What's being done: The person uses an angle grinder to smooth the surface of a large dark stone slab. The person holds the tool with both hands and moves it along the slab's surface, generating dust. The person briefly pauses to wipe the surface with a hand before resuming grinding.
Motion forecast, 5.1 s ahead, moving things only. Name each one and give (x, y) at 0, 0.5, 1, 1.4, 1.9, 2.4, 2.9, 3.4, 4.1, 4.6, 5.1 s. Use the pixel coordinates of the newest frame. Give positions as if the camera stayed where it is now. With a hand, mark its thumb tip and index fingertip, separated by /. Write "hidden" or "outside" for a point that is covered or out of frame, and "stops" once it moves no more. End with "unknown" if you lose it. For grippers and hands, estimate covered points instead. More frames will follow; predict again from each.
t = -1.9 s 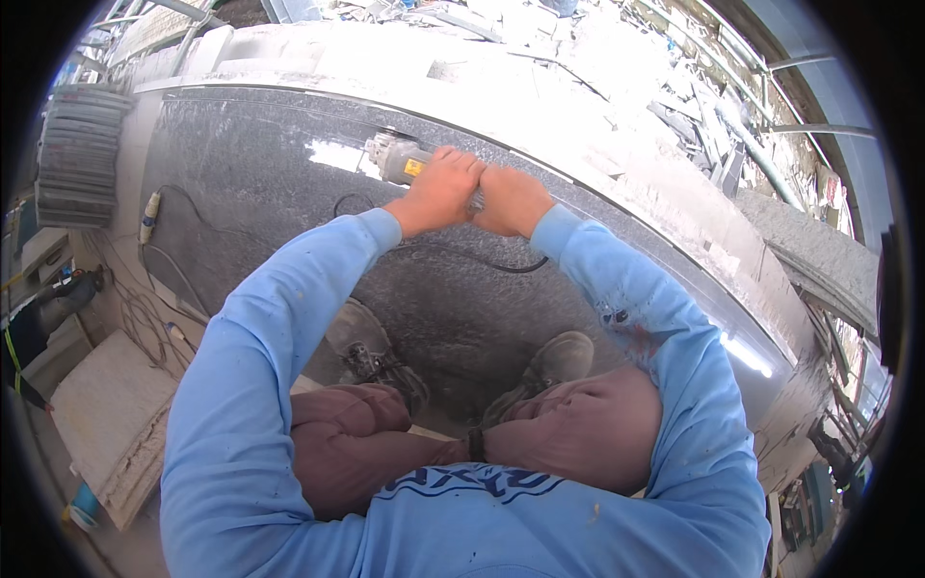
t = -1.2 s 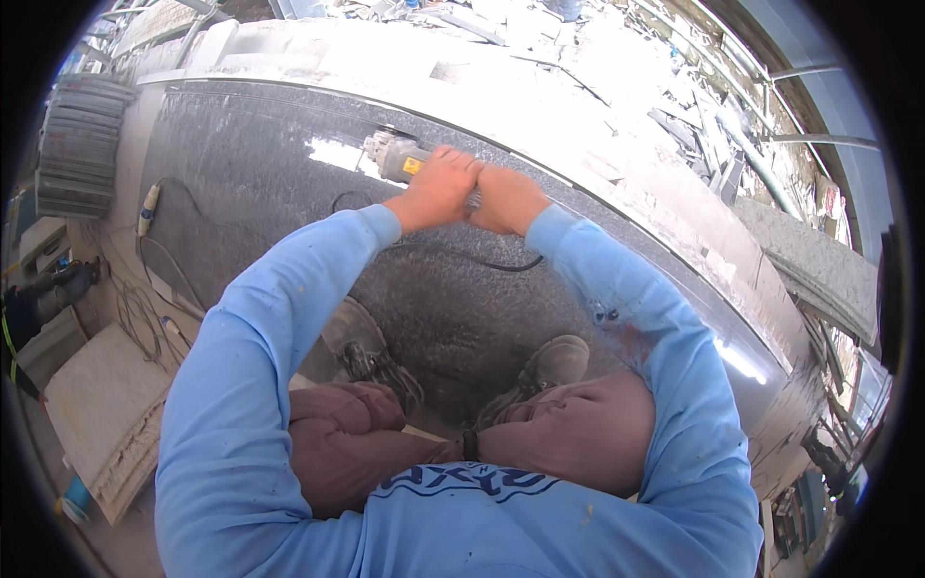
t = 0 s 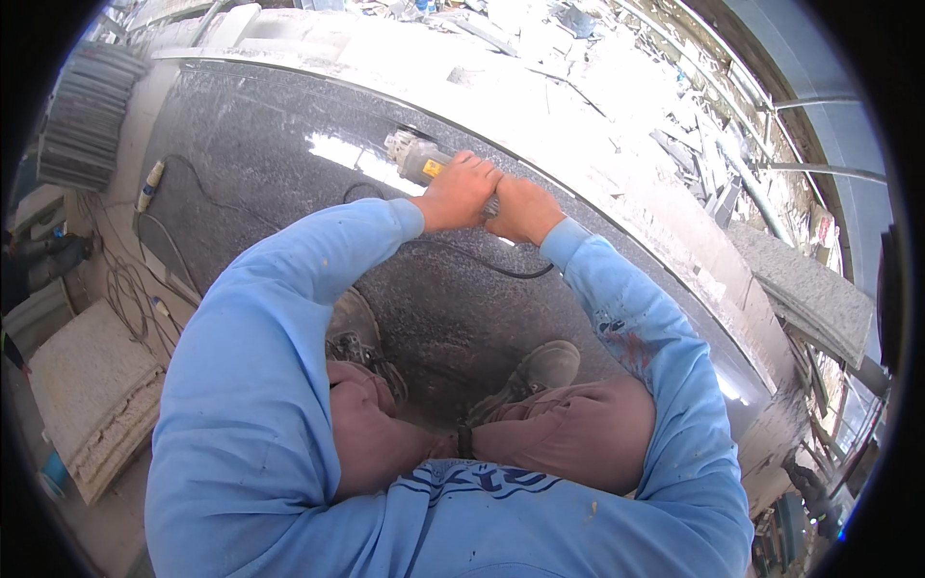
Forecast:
left hand: (480, 210)/(497, 179) (470, 202)/(483, 169) (478, 203)/(494, 176) (470, 201)/(482, 172) (475, 204)/(487, 173) (480, 213)/(499, 178) (466, 201)/(479, 170) (485, 211)/(500, 181) (483, 211)/(499, 182) (472, 203)/(486, 172) (480, 213)/(498, 180)
right hand: (493, 223)/(503, 201) (481, 210)/(487, 190) (493, 218)/(496, 201) (485, 213)/(488, 195) (490, 215)/(490, 198) (495, 224)/(503, 203) (476, 210)/(486, 190) (499, 226)/(506, 208) (502, 224)/(506, 207) (487, 213)/(491, 197) (498, 226)/(504, 207)

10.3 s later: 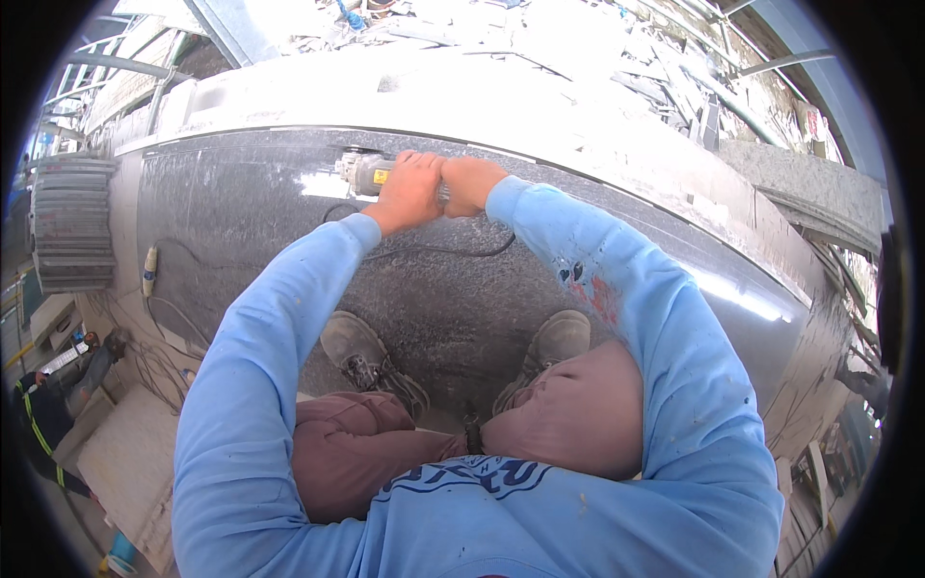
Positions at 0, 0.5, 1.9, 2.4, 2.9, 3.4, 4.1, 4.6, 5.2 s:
grey corded angle grinder with yellow label: (382, 175) (391, 178) (398, 181) (386, 178) (399, 181) (396, 178) (391, 179) (395, 180) (411, 183)
left hand: (444, 202)/(446, 170) (454, 207)/(456, 175) (461, 212)/(464, 176) (447, 205)/(451, 172) (462, 208)/(466, 177) (458, 206)/(460, 176) (452, 205)/(456, 174) (458, 207)/(461, 176) (472, 210)/(478, 180)
right hand: (460, 209)/(459, 191) (470, 217)/(471, 197) (480, 220)/(480, 201) (465, 212)/(463, 193) (482, 219)/(480, 200) (474, 217)/(475, 200) (469, 215)/(468, 196) (475, 217)/(473, 198) (491, 225)/(492, 202)

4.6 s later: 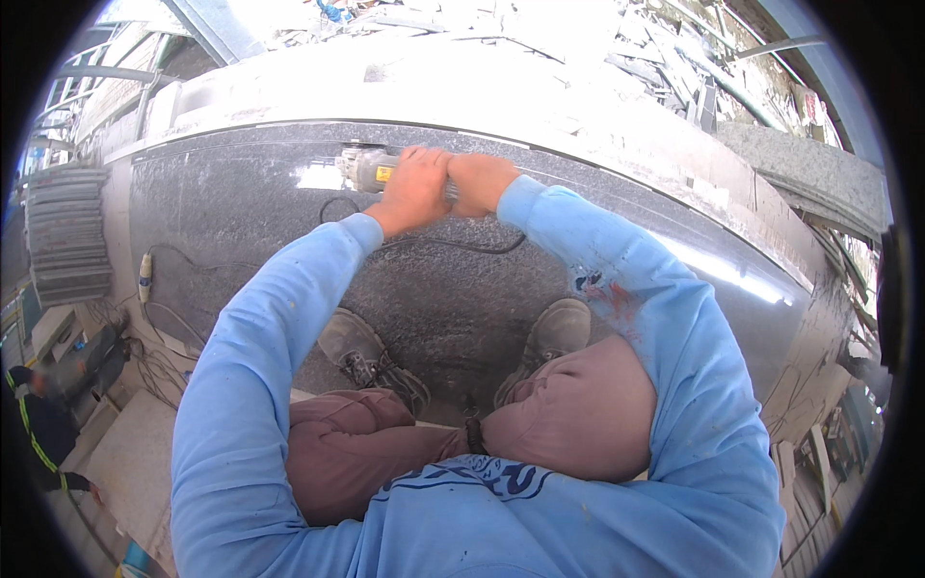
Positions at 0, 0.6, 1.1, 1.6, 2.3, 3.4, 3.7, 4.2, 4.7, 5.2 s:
grey corded angle grinder with yellow label: (384, 172) (400, 174) (385, 159) (406, 161) (409, 164) (389, 171) (393, 172) (387, 170) (399, 171) (385, 169)
left hand: (451, 197)/(452, 165) (464, 200)/(470, 168) (456, 190)/(456, 167) (475, 186)/(475, 160) (479, 189)/(478, 163) (452, 194)/(458, 159) (458, 200)/(461, 163) (452, 197)/(454, 163) (466, 200)/(468, 164) (450, 198)/(449, 163)
right hand: (468, 207)/(466, 187) (484, 215)/(485, 191) (459, 197)/(452, 165) (482, 194)/(478, 160) (484, 198)/(482, 163) (472, 202)/(471, 183) (479, 203)/(477, 186) (473, 201)/(466, 185) (487, 205)/(483, 190) (464, 201)/(466, 183)

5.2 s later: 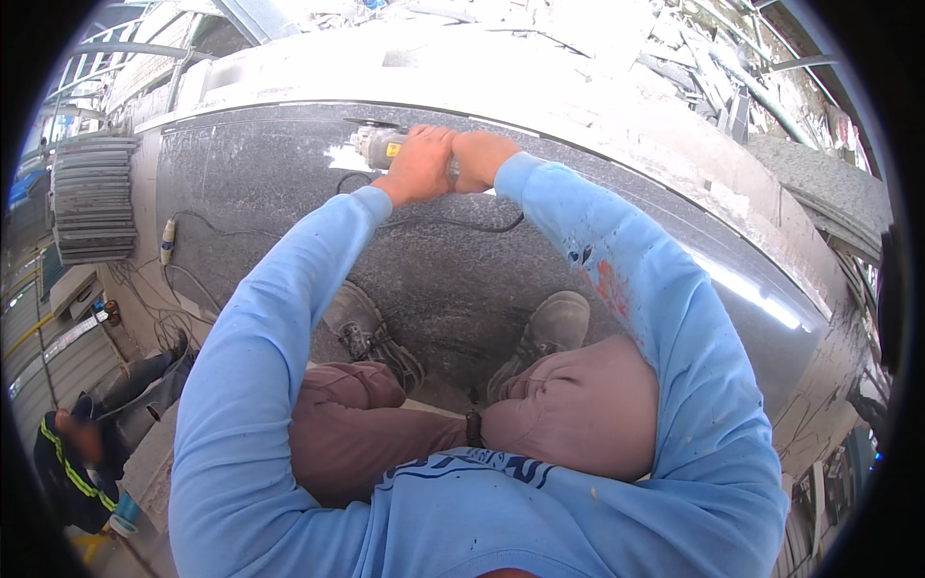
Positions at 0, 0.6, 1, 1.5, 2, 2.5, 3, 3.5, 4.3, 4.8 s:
grey corded angle grinder with yellow label: (395, 149) (400, 153) (404, 153) (401, 152) (418, 157) (402, 151) (418, 156) (412, 155) (416, 156) (406, 153)
left hand: (457, 181)/(458, 147) (466, 183)/(468, 149) (469, 185)/(472, 152) (464, 183)/(468, 149) (482, 192)/(488, 156) (463, 183)/(467, 147) (480, 189)/(485, 156) (476, 190)/(481, 153) (482, 192)/(485, 154) (471, 185)/(474, 149)
right hand: (469, 184)/(473, 167) (481, 191)/(478, 173) (486, 193)/(484, 175) (481, 189)/(478, 172) (499, 198)/(499, 178) (480, 187)/(478, 171) (496, 198)/(495, 177) (493, 198)/(491, 178) (498, 199)/(496, 179) (487, 191)/(485, 177)

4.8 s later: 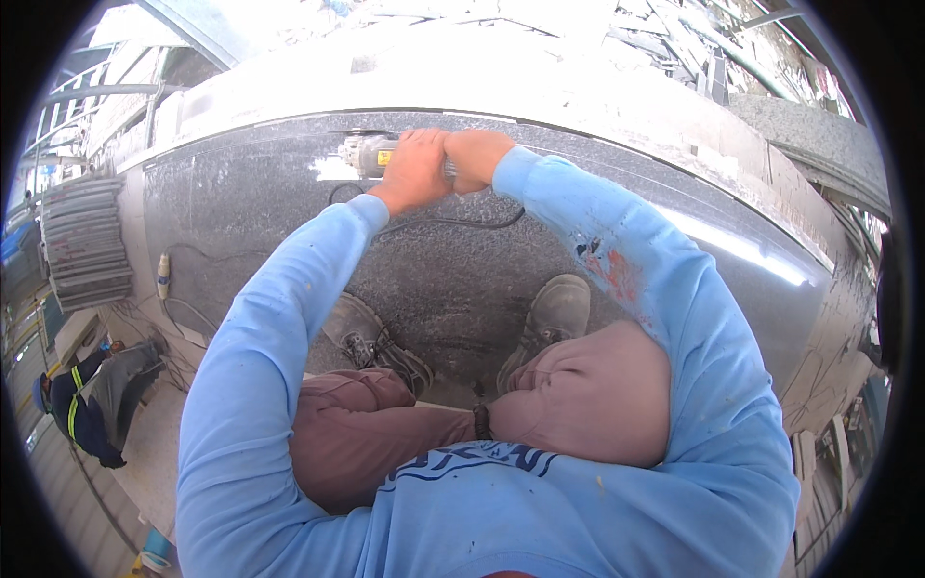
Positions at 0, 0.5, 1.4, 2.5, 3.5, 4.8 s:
grey corded angle grinder with yellow label: (386, 156) (401, 158) (395, 157) (402, 157) (411, 158) (401, 158)
left hand: (455, 179)/(454, 143) (472, 184)/(472, 148) (465, 183)/(464, 146) (471, 187)/(470, 149) (482, 184)/(483, 149) (472, 182)/(471, 150)
right hand: (472, 184)/(468, 169) (489, 189)/(486, 169) (482, 189)/(477, 169) (491, 191)/(488, 172) (501, 191)/(499, 172) (492, 189)/(489, 172)

